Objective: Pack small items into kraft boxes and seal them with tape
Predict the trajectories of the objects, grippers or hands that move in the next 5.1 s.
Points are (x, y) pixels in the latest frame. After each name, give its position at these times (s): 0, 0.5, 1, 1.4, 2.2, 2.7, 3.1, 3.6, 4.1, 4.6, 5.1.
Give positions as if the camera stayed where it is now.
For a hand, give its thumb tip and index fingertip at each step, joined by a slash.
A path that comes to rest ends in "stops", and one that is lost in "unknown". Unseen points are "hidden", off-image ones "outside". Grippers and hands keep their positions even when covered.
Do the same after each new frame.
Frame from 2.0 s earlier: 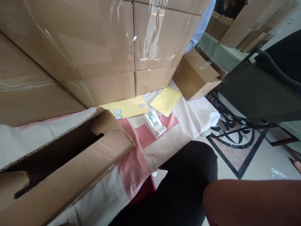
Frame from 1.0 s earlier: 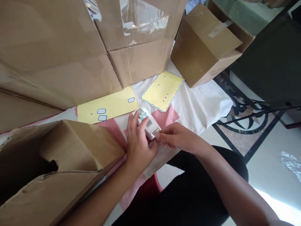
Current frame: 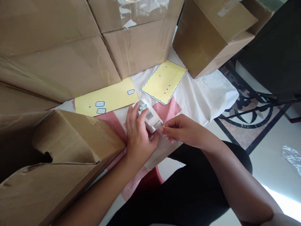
kraft cardboard box: (54, 164) (54, 164) (54, 164) (54, 164) (71, 147) (76, 140) (75, 142) (79, 142) (78, 139) (81, 139) (84, 137)
strip of clear tape: (161, 128) (161, 128) (161, 130) (157, 137) hidden hidden hidden hidden (3, 192) (26, 174) hidden
left hand: (160, 129)/(149, 109) (156, 128)/(149, 109) (159, 129)/(148, 108) (155, 137)/(155, 122) unknown
right hand: (158, 131)/(166, 141) (162, 129)/(171, 135) (164, 134)/(166, 140) (164, 143)/(161, 147) unknown

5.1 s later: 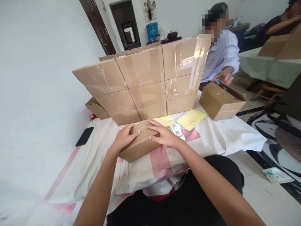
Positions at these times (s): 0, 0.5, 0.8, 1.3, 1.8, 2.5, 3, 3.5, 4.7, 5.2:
kraft cardboard box: (139, 141) (139, 146) (139, 147) (140, 147) (140, 147) (141, 146) (142, 146) (141, 146) (184, 130) (228, 115)
left hand: (138, 131)/(137, 127) (137, 135)/(137, 131) stops
right hand: (148, 138)/(145, 127) (151, 156)/(145, 137) (148, 160)/(143, 140) (151, 159)/(145, 140) (151, 160)/(145, 139) (152, 158)/(146, 139) (151, 159)/(146, 139) (152, 158)/(146, 139) (206, 157)/(210, 137) (235, 118)/(244, 117)

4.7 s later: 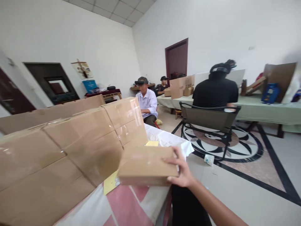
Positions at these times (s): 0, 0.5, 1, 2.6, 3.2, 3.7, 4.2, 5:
kraft cardboard box: (147, 165) (169, 135) (158, 125) (155, 126) stops
red snack packet: outside outside outside outside outside outside (99, 207) (108, 215)
right hand: (168, 181)/(163, 162) (171, 137)/(175, 134) (138, 130)/(141, 125) outside outside outside (127, 186)/(122, 181) (120, 205)/(129, 206)

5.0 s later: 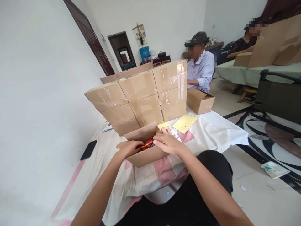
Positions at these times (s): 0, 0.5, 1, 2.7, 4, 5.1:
kraft cardboard box: (143, 148) (143, 148) (146, 149) (125, 155) stops
red snack packet: (146, 145) (135, 138) stops
left hand: (142, 149)/(144, 150) (114, 142)/(121, 139) (127, 148)/(122, 137) (181, 140)/(172, 126) stops
right hand: (153, 141)/(159, 146) (151, 152)/(152, 142) (154, 139)/(155, 128) unknown

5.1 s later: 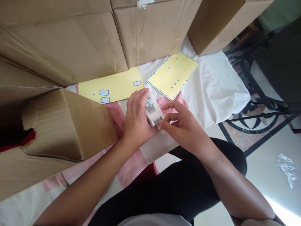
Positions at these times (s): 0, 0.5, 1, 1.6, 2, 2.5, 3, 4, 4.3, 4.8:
kraft cardboard box: (52, 138) (52, 138) (52, 138) (52, 138) (52, 138) (52, 138) (52, 138) (74, 187) (63, 195) (75, 191)
strip of clear tape: hidden hidden hidden (158, 124) (159, 125) (164, 125) hidden (63, 162) (84, 155) (61, 165)
left hand: (168, 121)/(151, 89) (168, 122)/(152, 90) (168, 121)/(153, 91) (168, 124)/(153, 91) (168, 124)/(153, 90) (164, 119)/(150, 91) (148, 188)/(148, 170) (33, 180)/(72, 130) (60, 178)/(79, 107) (68, 177)/(71, 105)
right hand: (159, 123)/(162, 113) (161, 125)/(164, 108) (169, 108)/(171, 99) (155, 124)/(162, 137) (160, 125)/(164, 136) (166, 127)/(174, 136) unknown

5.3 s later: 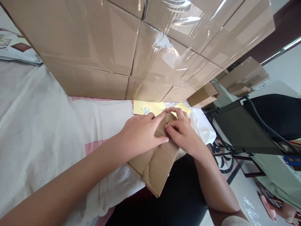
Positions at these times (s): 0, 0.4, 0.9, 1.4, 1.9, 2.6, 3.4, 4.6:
kraft cardboard box: (155, 153) (156, 152) (154, 153) (162, 153) (163, 152) (161, 153) (147, 160) (144, 166)
strip of clear tape: (165, 128) (165, 128) (176, 124) (170, 129) (168, 129) (170, 129) (168, 138) (168, 138)
left hand: (168, 135)/(166, 113) (168, 135)/(167, 113) (168, 135)/(165, 113) (168, 136)/(164, 118) (168, 135)/(163, 119) (168, 135)/(164, 115) (164, 144)/(164, 119) (149, 119)/(146, 110)
right hand: (166, 126)/(170, 138) (165, 125)/(173, 139) (173, 125)/(184, 132) (170, 126)/(176, 138) (168, 127)/(177, 138) (170, 130)/(173, 114) (176, 143)/(168, 126) (169, 114)/(168, 101)

